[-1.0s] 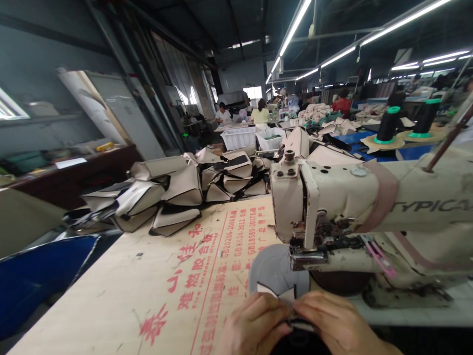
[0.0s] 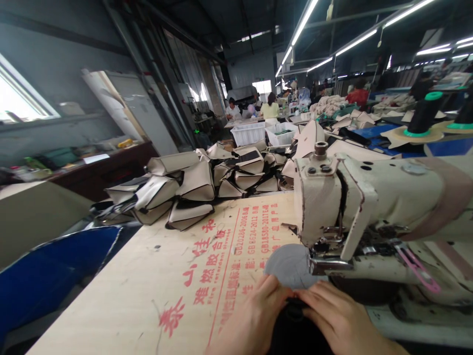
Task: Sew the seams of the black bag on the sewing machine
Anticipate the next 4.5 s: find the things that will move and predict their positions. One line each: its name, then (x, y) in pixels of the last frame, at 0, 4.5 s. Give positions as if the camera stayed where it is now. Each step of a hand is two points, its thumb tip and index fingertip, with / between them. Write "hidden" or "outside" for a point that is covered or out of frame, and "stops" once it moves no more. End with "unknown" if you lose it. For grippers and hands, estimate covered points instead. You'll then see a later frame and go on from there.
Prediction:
black and beige bag with buckle strap: (293, 330) (251, 290)
left hand: (282, 305)/(301, 303) (309, 249)/(305, 260)

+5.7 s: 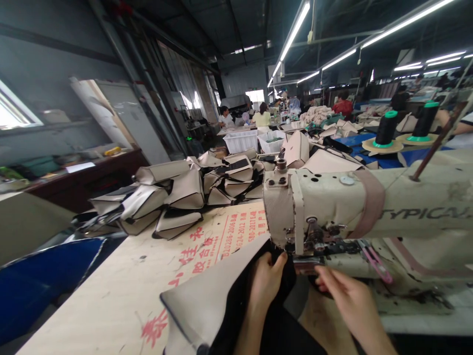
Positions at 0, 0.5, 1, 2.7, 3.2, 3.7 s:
black and beige bag with buckle strap: (235, 308) (236, 307) (236, 307) (239, 300) (258, 286) (231, 322)
left hand: (284, 254)/(277, 269) (286, 254)/(277, 269) (285, 254)/(276, 270) (281, 249)/(277, 263) (275, 260)/(279, 241) (224, 336)/(223, 320)

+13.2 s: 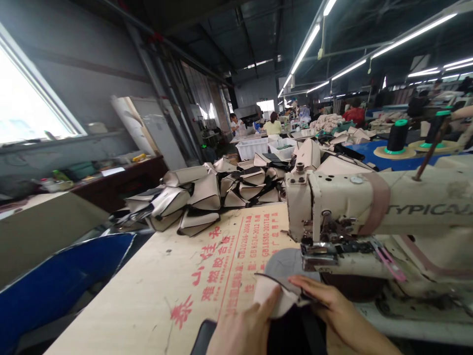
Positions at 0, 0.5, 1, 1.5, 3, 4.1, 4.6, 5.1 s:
black and beige bag with buckle strap: (285, 323) (288, 317) (296, 315) (293, 312) (284, 329) (273, 265) (263, 254) (255, 245)
left hand: (265, 317)/(279, 292) (278, 300)/(293, 286) (289, 301)/(295, 299) (288, 291)/(298, 283) (277, 302)/(288, 290) unknown
right hand: (307, 313)/(293, 288) (303, 297)/(294, 286) (307, 301)/(300, 302) (303, 294)/(307, 310) (301, 287)/(298, 296) (304, 258)/(297, 261) unknown

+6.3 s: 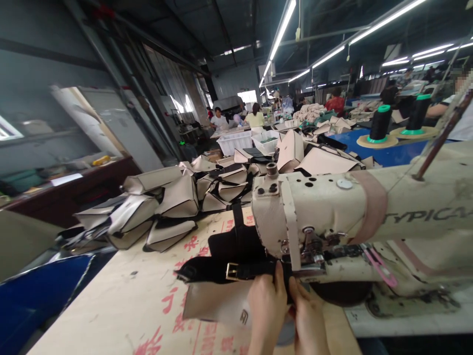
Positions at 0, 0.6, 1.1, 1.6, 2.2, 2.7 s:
right hand: (289, 278)/(281, 276) (289, 277)/(285, 274) (289, 278)/(284, 277) (284, 277)/(284, 277) (333, 283)/(332, 279) unknown

